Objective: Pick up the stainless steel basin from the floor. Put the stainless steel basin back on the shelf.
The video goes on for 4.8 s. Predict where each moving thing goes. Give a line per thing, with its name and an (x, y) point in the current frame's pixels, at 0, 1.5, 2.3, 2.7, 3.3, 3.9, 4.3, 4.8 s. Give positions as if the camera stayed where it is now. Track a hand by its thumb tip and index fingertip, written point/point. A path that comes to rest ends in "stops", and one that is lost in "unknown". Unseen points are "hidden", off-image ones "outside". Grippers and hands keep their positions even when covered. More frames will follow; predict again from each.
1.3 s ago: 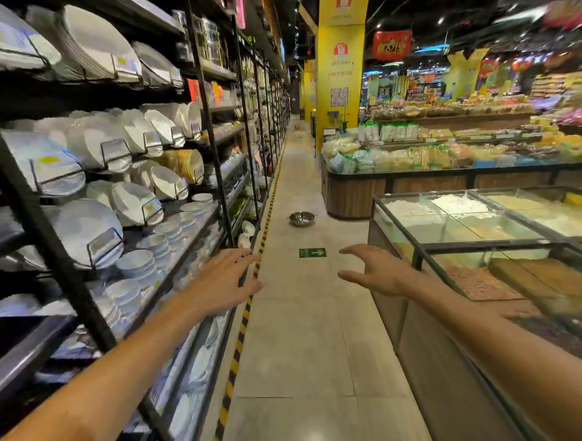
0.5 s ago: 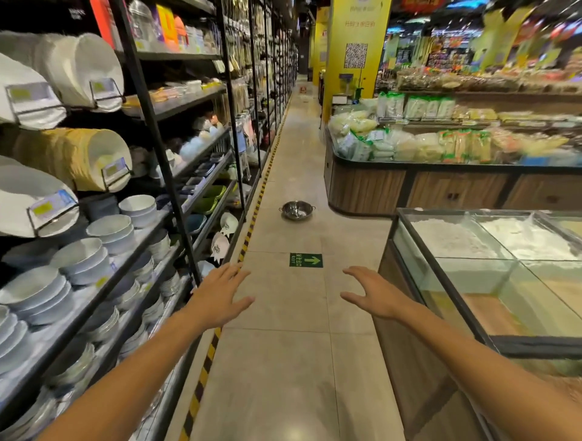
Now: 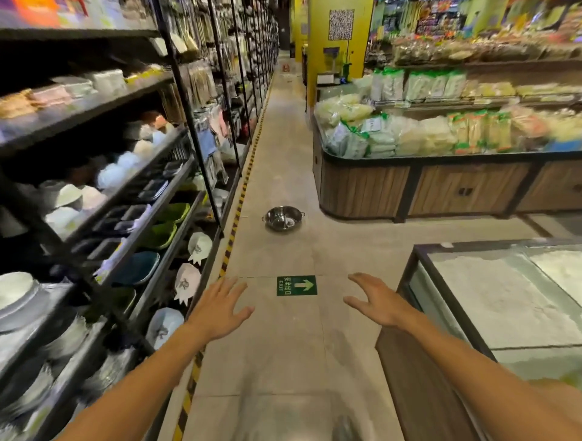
divided stainless steel basin: (283, 218) (283, 218) (284, 217) (283, 209) (268, 140) (257, 139) (245, 159) (255, 202)
left hand: (252, 304)/(244, 279) (273, 158)/(268, 159) (274, 220)/(264, 215) (272, 211)/(263, 207) (253, 144)/(242, 136) (252, 143)/(234, 138) (255, 167)/(237, 168) (282, 206)/(275, 215)
right hand: (345, 297)/(350, 275) (303, 162)/(305, 161) (296, 218)/(302, 212) (296, 208)/(301, 202) (283, 136)/(288, 130) (270, 133)/(263, 124) (250, 146)/(233, 137) (243, 185)/(214, 181)

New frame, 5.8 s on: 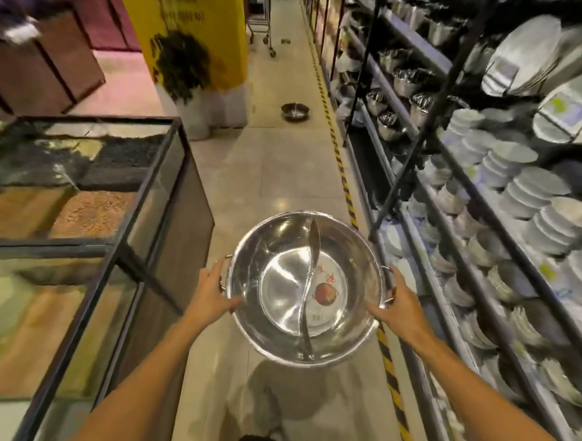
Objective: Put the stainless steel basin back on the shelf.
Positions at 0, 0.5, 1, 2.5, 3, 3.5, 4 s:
divided stainless steel basin: (306, 288) (298, 178) (308, 123) (342, 153) (361, 156) (364, 159) (371, 163)
left hand: (250, 300)/(229, 253) (259, 182)/(247, 154) (280, 123)/(273, 105) (331, 147)/(332, 138) (351, 148)/(350, 142) (351, 154)/(351, 148) (359, 161)/(359, 150)
right hand: (359, 305)/(388, 261) (334, 187)/(354, 164) (335, 132)/(350, 118) (354, 160)/(367, 163) (374, 165)/(388, 167) (367, 170)/(382, 170) (371, 171)/(381, 176)

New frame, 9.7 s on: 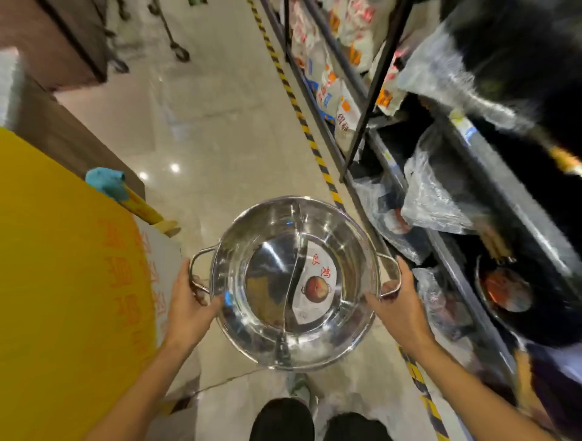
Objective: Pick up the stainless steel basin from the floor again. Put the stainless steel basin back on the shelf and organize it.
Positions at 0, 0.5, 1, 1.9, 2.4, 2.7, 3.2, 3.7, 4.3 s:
divided stainless steel basin: (295, 283) outside outside outside outside outside outside outside outside
left hand: (234, 291)/(197, 258) outside/(253, 373) outside outside outside outside outside outside outside/(499, 431)
right hand: (364, 294)/(396, 258) outside outside outside outside outside outside outside outside

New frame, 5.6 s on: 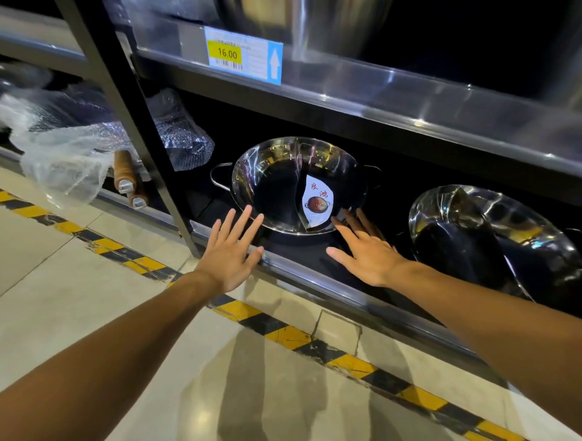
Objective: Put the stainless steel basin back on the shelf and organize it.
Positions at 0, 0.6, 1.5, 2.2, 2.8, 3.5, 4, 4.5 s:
divided stainless steel basin: (493, 250) (493, 250) (493, 250) (534, 273) (527, 268) (518, 258) (515, 253) (513, 253)
divided stainless steel basin: (296, 185) (288, 178) (296, 176) (322, 190) (322, 190) (322, 190) (308, 184) (299, 181)
left hand: (259, 245)/(258, 214) (253, 224)/(247, 199) (294, 241)/(293, 205) (455, 332)/(450, 284) (419, 313)/(438, 267) (441, 310)/(456, 273) (343, 245)/(327, 210) (324, 257)/(318, 226)
right hand: (330, 247)/(334, 217) (305, 238)/(305, 211) (329, 231)/(335, 197) (577, 339)/(579, 311) (559, 364)/(563, 320) (536, 350)/(551, 306) (496, 339)/(500, 294) (496, 337)/(499, 292)

